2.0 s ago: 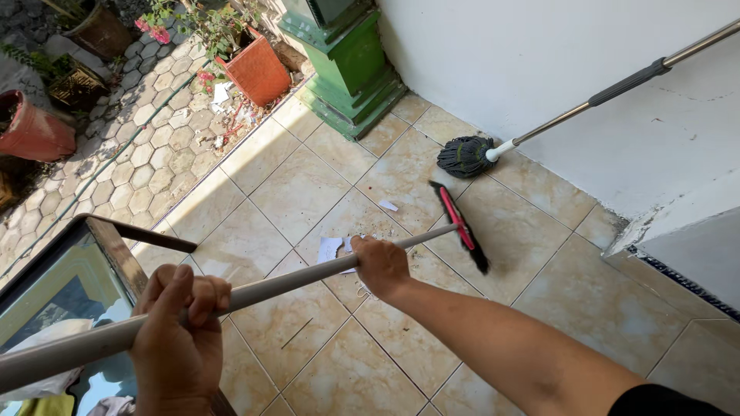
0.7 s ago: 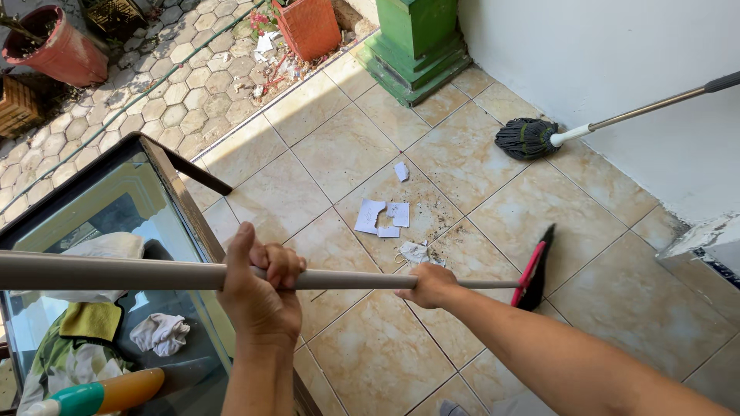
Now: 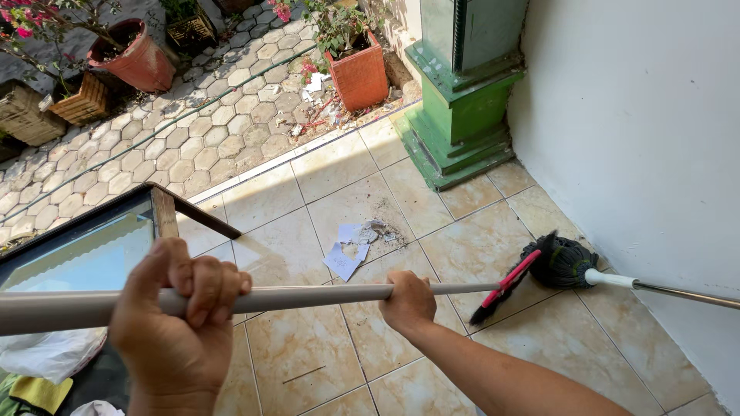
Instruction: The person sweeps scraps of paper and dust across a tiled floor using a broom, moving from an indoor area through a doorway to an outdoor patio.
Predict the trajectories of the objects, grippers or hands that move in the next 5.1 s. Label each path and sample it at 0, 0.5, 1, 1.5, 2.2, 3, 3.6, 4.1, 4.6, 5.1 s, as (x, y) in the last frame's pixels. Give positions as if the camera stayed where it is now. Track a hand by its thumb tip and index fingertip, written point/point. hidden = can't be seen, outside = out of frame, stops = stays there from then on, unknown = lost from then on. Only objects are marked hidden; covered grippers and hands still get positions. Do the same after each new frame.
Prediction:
broom with grey handle and pink head: (368, 292) (385, 229) (364, 216) (397, 291) outside (322, 166) outside outside (372, 156) outside
left hand: (160, 248)/(173, 292) (198, 235)/(225, 276) (269, 209)/(279, 243) (340, 405)/outside unknown
right hand: (372, 283)/(387, 295) (398, 236)/(405, 234) (369, 230)/(371, 228) (391, 301)/(389, 290) outside (328, 169)/(328, 171) (312, 412)/(301, 411) outside (372, 154)/(368, 156) (371, 415)/(367, 402)

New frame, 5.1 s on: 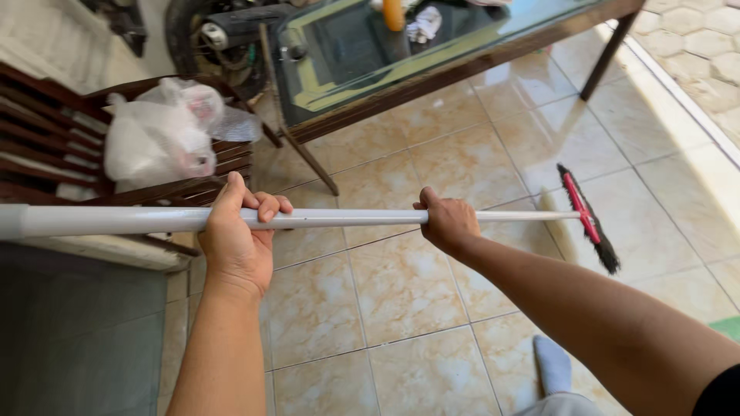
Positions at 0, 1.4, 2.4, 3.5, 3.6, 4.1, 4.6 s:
broom with grey handle and pink head: (402, 216) (680, 154) (301, 229) (630, 42) (590, 20) outside outside
left hand: (236, 175)/(247, 207) (637, 117)/(630, 135) (137, 135)/(145, 179) outside outside outside outside
right hand: (419, 208)/(428, 206) (680, 167)/(678, 161) (321, 222)/(324, 217) (608, 81)/(610, 75) (566, 63)/(568, 59) (649, 35)/(652, 36) outside

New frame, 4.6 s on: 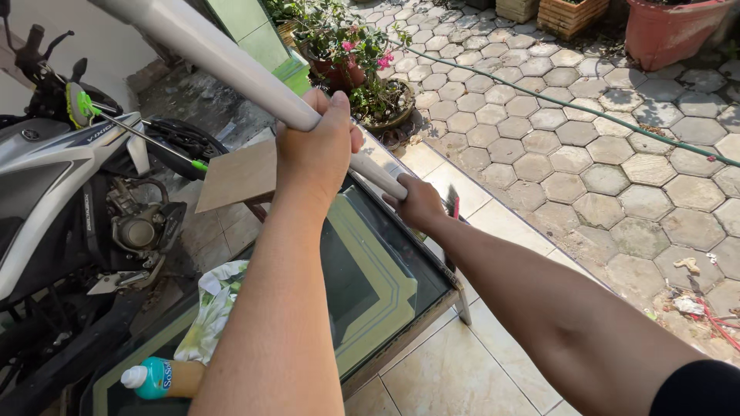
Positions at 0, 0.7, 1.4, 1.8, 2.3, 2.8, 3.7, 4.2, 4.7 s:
broom with grey handle and pink head: (382, 178) (405, 203) outside outside outside outside outside outside outside
left hand: (336, 101)/(334, 133) (314, 158)/(317, 184) outside unknown
right hand: (387, 199)/(397, 192) (425, 208)/(425, 202) outside outside outside outside outside outside outside

